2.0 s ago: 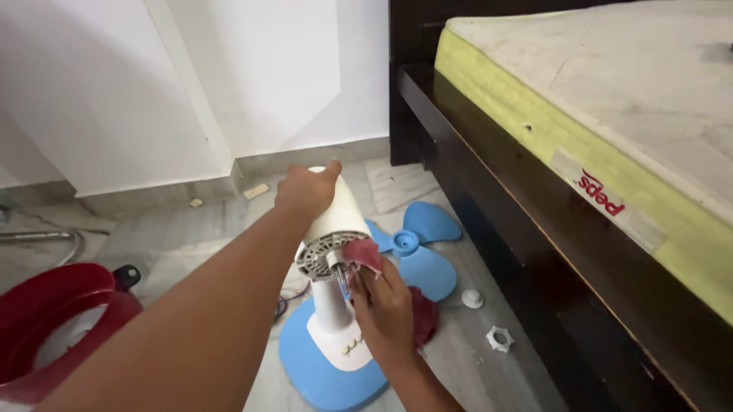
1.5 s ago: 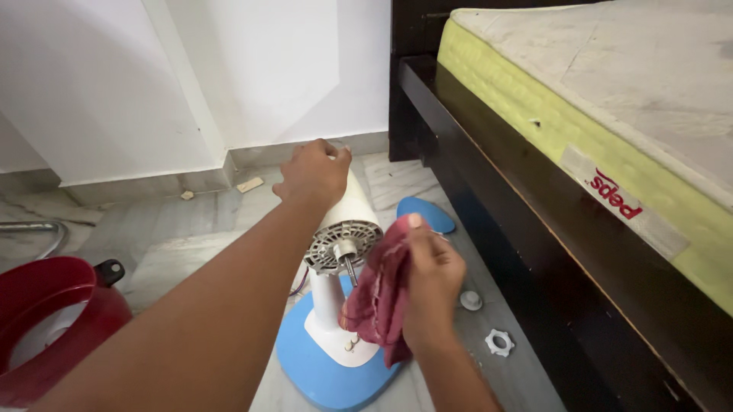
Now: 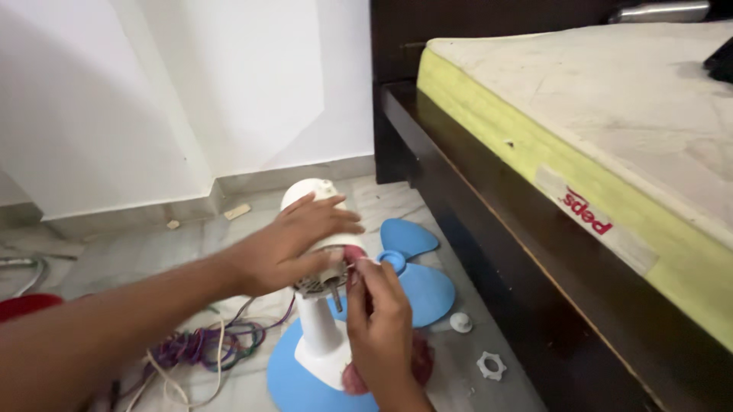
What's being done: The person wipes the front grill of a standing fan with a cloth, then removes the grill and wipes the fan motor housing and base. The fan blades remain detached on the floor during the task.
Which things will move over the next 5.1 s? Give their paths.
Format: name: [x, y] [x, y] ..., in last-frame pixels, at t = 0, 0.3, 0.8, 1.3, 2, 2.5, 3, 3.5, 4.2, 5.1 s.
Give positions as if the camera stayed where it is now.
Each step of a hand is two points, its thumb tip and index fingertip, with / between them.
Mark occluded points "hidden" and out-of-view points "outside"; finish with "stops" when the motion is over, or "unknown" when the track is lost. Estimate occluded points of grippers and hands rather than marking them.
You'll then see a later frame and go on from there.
dark red cloth: [403, 349] [415, 352] [421, 352] [419, 352] [361, 367] [413, 354] [349, 340] [329, 364] [335, 336] [337, 342]
left hand: [331, 263]/[352, 231] [280, 285]/[359, 242] [313, 276]/[357, 230] [298, 291]/[354, 224] [326, 277]/[348, 226] [319, 286]/[348, 225] [346, 368]/[297, 302] [273, 327]/[275, 299] [299, 330]/[307, 269] [320, 315]/[315, 269]
right hand: [354, 278]/[351, 257] [334, 295]/[328, 272] [355, 285]/[349, 266] [356, 284]/[356, 266] [365, 278]/[364, 257] [361, 278]/[360, 260] [336, 281]/[323, 301] [330, 296]/[320, 286] [350, 291]/[347, 259] [348, 292]/[353, 256]

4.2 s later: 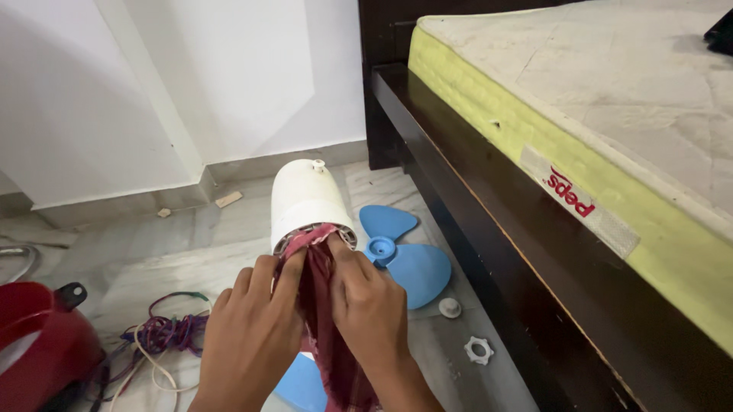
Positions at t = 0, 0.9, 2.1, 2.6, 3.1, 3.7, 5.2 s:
dark red cloth: [323, 315] [325, 320] [325, 321] [320, 320] [317, 322] [325, 311] [328, 332]
left hand: [287, 308]/[294, 248] [308, 294]/[302, 248] [307, 304]/[300, 248] [305, 309]/[284, 255] [297, 322]/[284, 267] [314, 353]/[321, 306] [306, 308]/[309, 275]
right hand: [339, 270]/[335, 238] [337, 272]/[342, 236] [337, 272]/[342, 237] [328, 279]/[306, 243] [335, 291]/[331, 253] [340, 296]/[334, 279] [344, 291]/[327, 245]

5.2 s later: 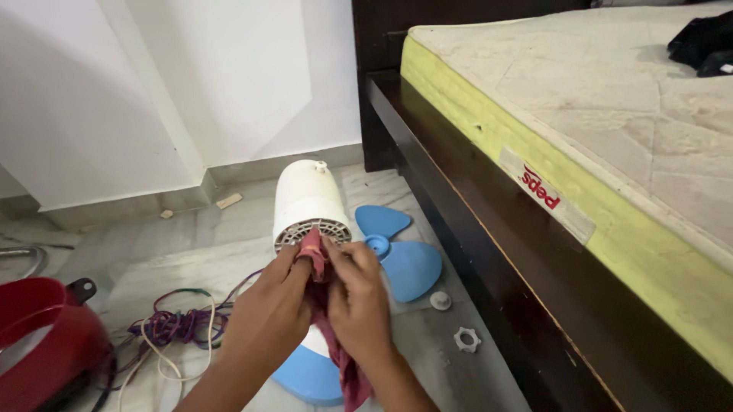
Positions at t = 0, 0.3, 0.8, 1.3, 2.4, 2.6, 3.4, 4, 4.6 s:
dark red cloth: [325, 315] [321, 302] [316, 310] [335, 315] [346, 324] [351, 325] [342, 333] [313, 290] [318, 303]
left hand: [306, 293]/[308, 263] [309, 301]/[304, 274] [319, 315]/[314, 272] [319, 308]/[309, 272] [307, 271]/[316, 274] [310, 272]/[315, 273] [310, 282]/[320, 296] [299, 276]/[305, 244] [297, 259]/[310, 237]
right hand: [340, 277]/[324, 236] [338, 288]/[331, 250] [329, 289]/[323, 260] [355, 258]/[345, 254] [352, 260]/[362, 244] [357, 274]/[353, 274] [348, 259]/[343, 256] [319, 279]/[329, 240] [320, 283]/[321, 256]

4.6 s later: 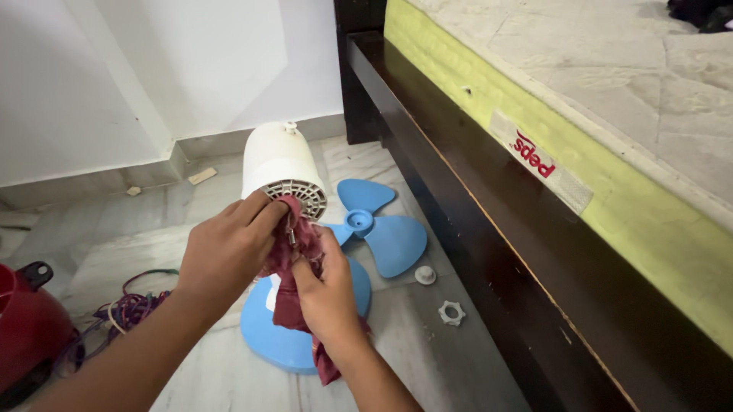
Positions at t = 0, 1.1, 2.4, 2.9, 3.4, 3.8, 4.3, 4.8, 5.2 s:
dark red cloth: [293, 280] [290, 281] [306, 302] [311, 298] [314, 302] [318, 307] [312, 309] [306, 277] [290, 294]
left hand: [269, 233]/[282, 209] [279, 241]/[288, 217] [258, 299]/[255, 246] [282, 261]/[276, 220] [300, 282]/[293, 237] [287, 280]/[285, 239] [259, 292]/[265, 287] [217, 246]/[218, 223] [173, 300]/[186, 307]
right hand: [296, 260]/[296, 230] [297, 246]/[292, 229] [319, 247]/[311, 257] [328, 240]/[318, 240] [311, 239]/[292, 234] [324, 239]/[307, 232] [390, 206]/[376, 196] [369, 205]/[373, 198] [396, 203]/[382, 210]

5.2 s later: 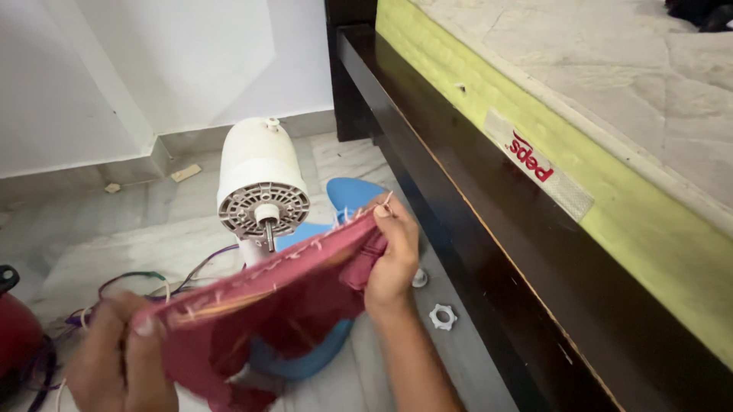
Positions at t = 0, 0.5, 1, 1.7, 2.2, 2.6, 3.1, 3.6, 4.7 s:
dark red cloth: [269, 307] [275, 314] [287, 338] [294, 312] [286, 330] [287, 325] [298, 338] [325, 334] [323, 309]
white table fan body with blue base: [263, 192] [263, 192] [263, 192] [263, 192] [263, 192] [270, 201] [269, 215] [262, 208] [258, 212]
left hand: [140, 315]/[156, 322] [244, 250]/[242, 230] [275, 259]/[269, 245] [264, 253]/[255, 246] [278, 241]/[270, 230] [274, 252]/[272, 248] [272, 286]/[266, 284] [278, 263]/[263, 232] [301, 180]/[297, 139]
right hand: [383, 209]/[369, 216] [304, 234]/[300, 230] [275, 259]/[272, 257] [310, 226]/[310, 211] [283, 240]/[278, 233] [284, 239]/[271, 254] [272, 267]/[273, 286] [337, 249]/[333, 256] [284, 246]/[287, 236]

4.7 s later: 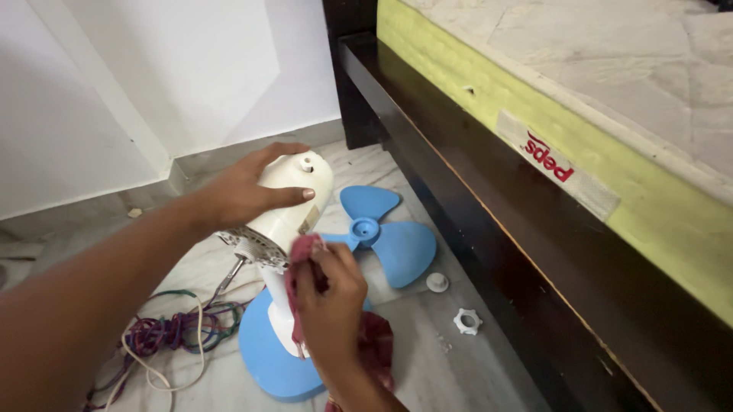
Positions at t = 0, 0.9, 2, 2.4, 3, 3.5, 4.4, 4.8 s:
dark red cloth: [344, 326] [324, 319] [333, 351] [301, 360] [259, 277] [280, 322] [287, 276] [254, 305]
left hand: [312, 196]/[307, 154] [310, 199]/[306, 153] [282, 343]/[285, 318] [248, 369]/[237, 356] [204, 240]/[207, 235] [247, 311]/[248, 295] [279, 264]/[265, 243] [303, 277]/[279, 281]
right hand: [300, 264]/[303, 254] [303, 264]/[301, 263] [293, 308]/[299, 301] [315, 310]/[306, 301] [296, 264]/[300, 255] [327, 284]/[319, 277] [303, 307]/[297, 256] [296, 329]/[308, 269]

